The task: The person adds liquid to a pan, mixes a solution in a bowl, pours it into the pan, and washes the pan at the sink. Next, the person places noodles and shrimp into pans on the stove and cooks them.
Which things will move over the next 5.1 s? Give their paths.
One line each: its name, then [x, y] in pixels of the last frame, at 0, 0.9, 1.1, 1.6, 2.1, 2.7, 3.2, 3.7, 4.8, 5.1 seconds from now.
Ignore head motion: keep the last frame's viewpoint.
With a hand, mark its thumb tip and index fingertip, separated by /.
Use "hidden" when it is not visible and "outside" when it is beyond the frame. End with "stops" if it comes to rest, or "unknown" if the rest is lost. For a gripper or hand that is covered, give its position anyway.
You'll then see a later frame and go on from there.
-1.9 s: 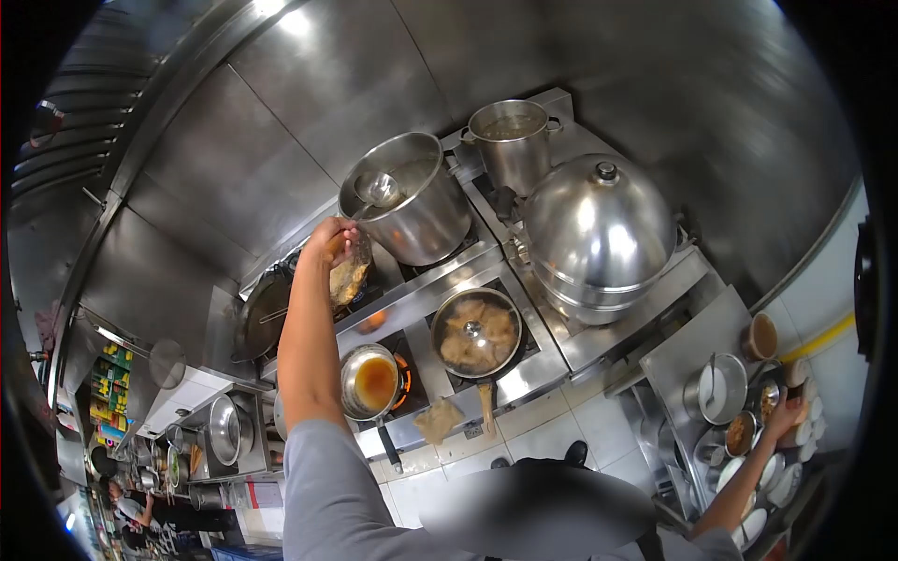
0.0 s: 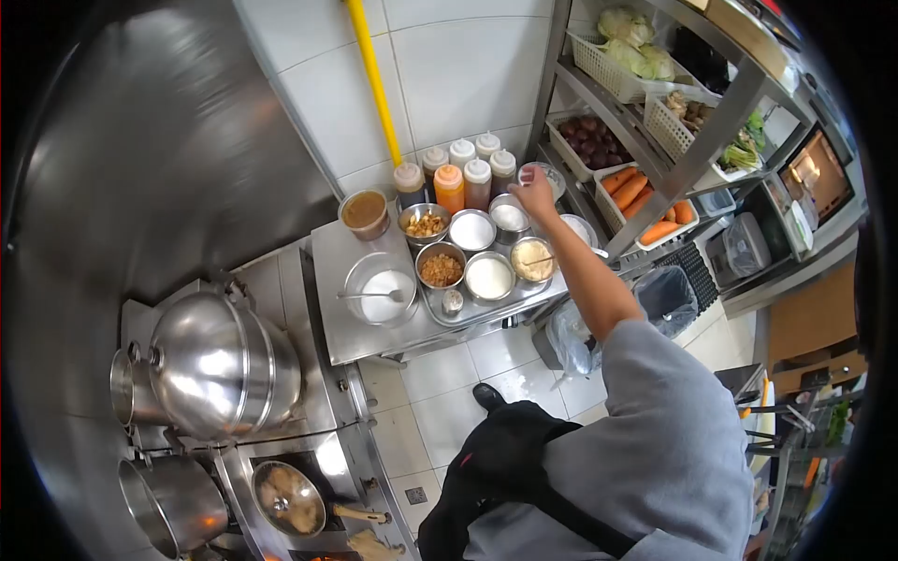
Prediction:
squeeze bottle of dark sauce: hidden [462, 247] [359, 493] outside outside outside [521, 147] [497, 160] hidden hidden

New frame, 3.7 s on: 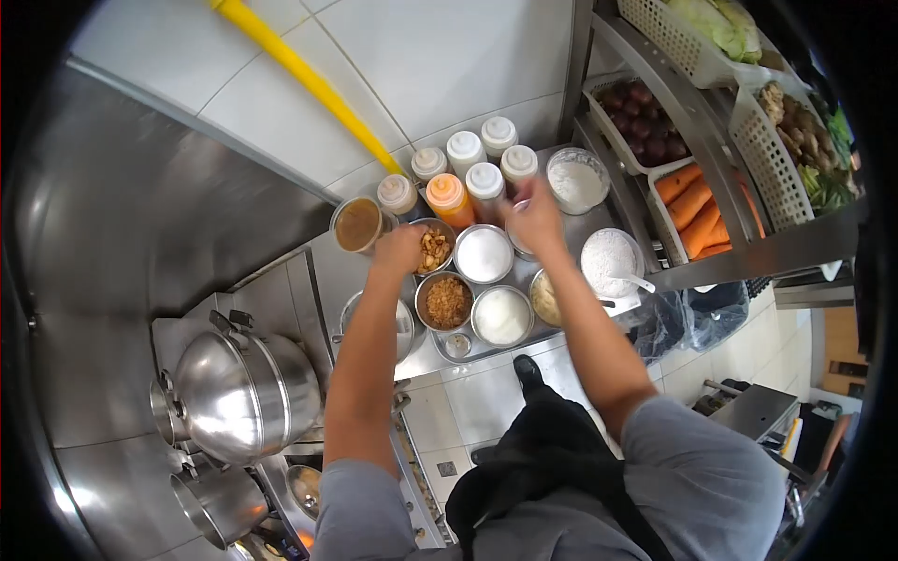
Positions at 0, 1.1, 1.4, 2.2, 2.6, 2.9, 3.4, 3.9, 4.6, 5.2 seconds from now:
left hand: [415, 245]/[425, 232] [361, 384]/[366, 374] outside outside unknown
right hand: [503, 204]/[520, 179] [474, 269]/[475, 245] [512, 409]/[511, 388] outside unknown

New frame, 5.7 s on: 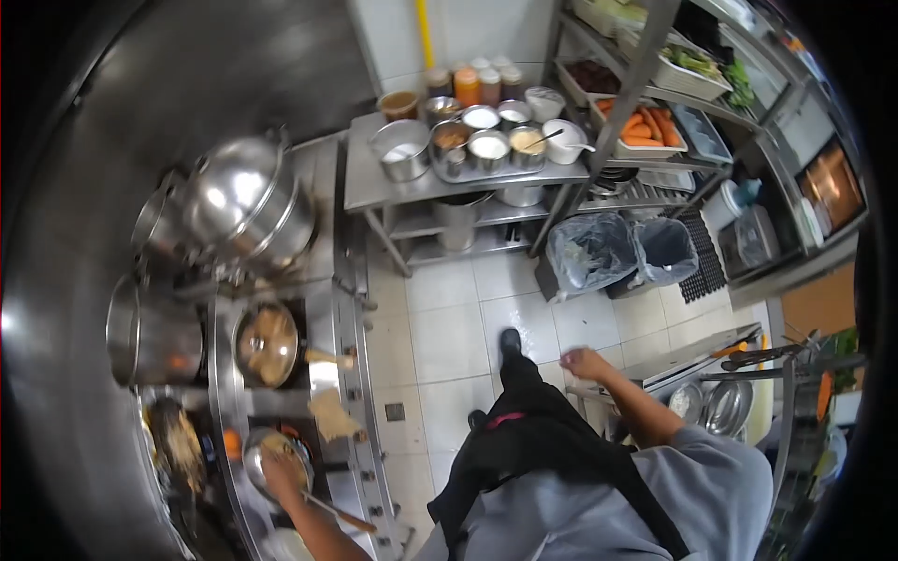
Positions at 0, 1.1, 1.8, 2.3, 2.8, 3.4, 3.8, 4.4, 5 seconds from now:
steel bowl of white slurry: [403, 150] [379, 179] [446, 427] [650, 477] [674, 470] [674, 470] [675, 474] [659, 497] [316, 516]
metal spoon: hidden [383, 169] [444, 427] [640, 478] [677, 462] [674, 476] [679, 467] [555, 502] [328, 494]
left hand: [284, 450]/[272, 441] [374, 181]/[372, 185] [477, 421]/[464, 424] [656, 458]/[645, 469] [686, 445]/[683, 448] [682, 459]/[679, 463] [687, 454]/[682, 458] [651, 499]/[651, 484] [357, 550]/[357, 550]
right hand: [560, 364]/[563, 362] [399, 197]/[405, 182] [464, 388]/[436, 389] [635, 458]/[622, 477] [661, 457]/[652, 477] [663, 457]/[652, 477] [663, 461]/[654, 480] [650, 476]/[641, 486] [339, 491]/[318, 488]

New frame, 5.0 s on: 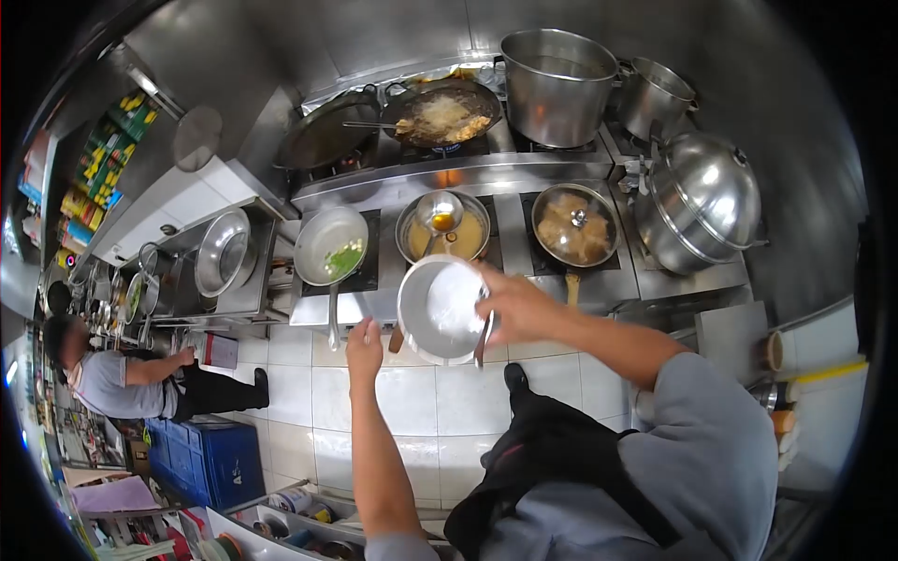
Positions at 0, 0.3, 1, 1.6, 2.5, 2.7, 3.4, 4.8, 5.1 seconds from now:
long steel ladle with wooden handle: [432, 245] [433, 261] [427, 270] [427, 270] [423, 261] [411, 252] [405, 276] [410, 282] [417, 280]
steel bowl of white slurry: [445, 309] [483, 186] [482, 181] [551, 246] [542, 234] [529, 239] [460, 188] [446, 190] [445, 187]
metal spoon: [484, 334] [499, 212] [508, 207] [564, 289] [562, 280] [533, 260] [463, 214] [448, 219] [446, 218]
left hand: [374, 327]/[369, 322] [427, 302]/[431, 305] [375, 232]/[371, 230] [334, 105]/[332, 112] [402, 299]/[399, 304] [392, 295]/[387, 293] [387, 311]/[384, 295] [386, 315]/[385, 302] [390, 314]/[391, 301]
right hand: [488, 346]/[491, 322] [507, 218]/[509, 200] [497, 217]/[514, 201] [543, 291]/[568, 284] [532, 283]/[561, 278] [529, 284]/[550, 274] [473, 222]/[476, 202] [464, 221]/[461, 203] [463, 218]/[460, 200]

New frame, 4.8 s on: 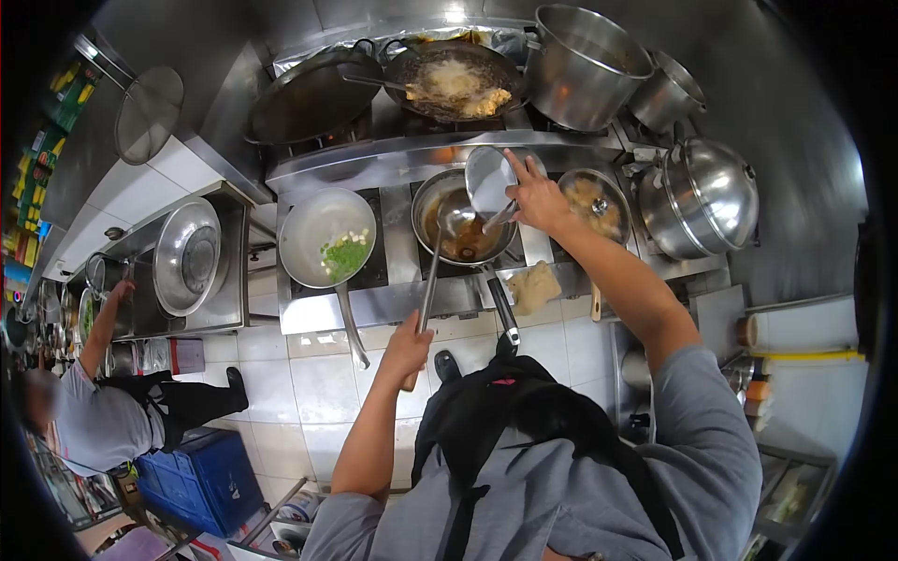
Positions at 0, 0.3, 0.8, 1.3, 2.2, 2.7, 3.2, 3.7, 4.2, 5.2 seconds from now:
long steel ladle with wooden handle: [434, 278] [442, 275] [428, 268] [435, 260] [449, 265] [443, 274] [429, 272] [430, 256] [446, 263] [434, 270]
left hand: [436, 330]/[424, 311] [440, 328]/[432, 309] [433, 326]/[423, 306] [441, 314]/[430, 295] [449, 316]/[441, 297] [441, 324]/[434, 303] [431, 330]/[421, 307] [436, 320]/[424, 297] stops

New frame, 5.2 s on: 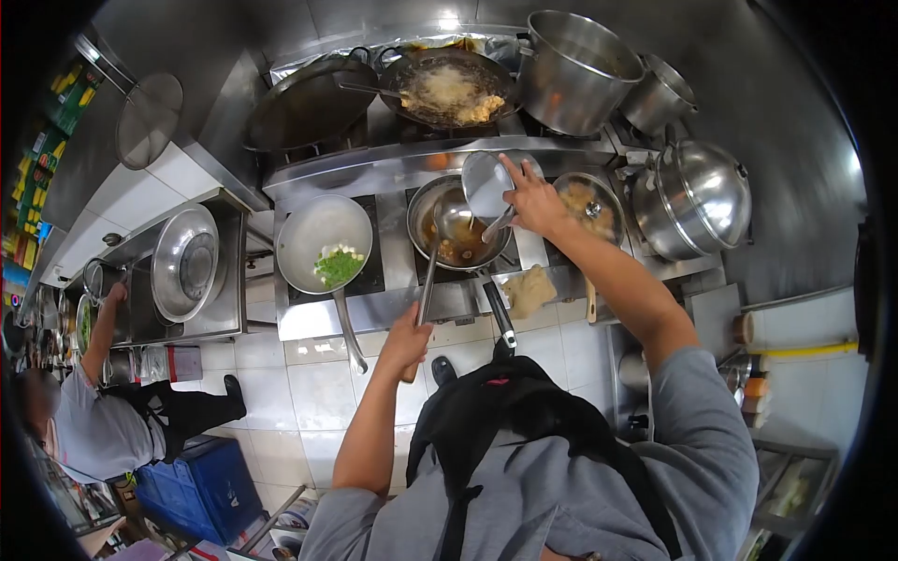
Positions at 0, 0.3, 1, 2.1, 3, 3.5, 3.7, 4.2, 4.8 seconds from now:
long steel ladle with wooden handle: [429, 275] [440, 280] [453, 262] [472, 266] [446, 264] [456, 266] [448, 284] [460, 264] [499, 359]
steel sauce pan with black handle: [457, 224] [457, 224] [457, 224] [457, 224] [457, 224] [457, 224] [458, 221] [461, 224] [470, 300]
steel bowl of white slurry: [495, 187] [496, 185] [581, 219] [729, 318] stops
metal spoon: [497, 224] [500, 222] [600, 259] hidden hidden hidden hidden hidden hidden
left hand: [434, 326]/[424, 303] [437, 331]/[430, 309] [446, 323]/[438, 298] [478, 327]/[461, 303] [452, 322]/[440, 299] [448, 321]/[439, 297] [438, 351]/[427, 321] [466, 346]/[450, 319] [527, 433]/[501, 418]
right hand: [518, 221]/[515, 203] [519, 221]/[515, 201] [578, 261]/[598, 259] [717, 320]/[724, 332] [603, 311]/[600, 317] [527, 323]/[512, 337] [507, 313]/[497, 326] [507, 314]/[512, 316] [585, 370]/[590, 359]

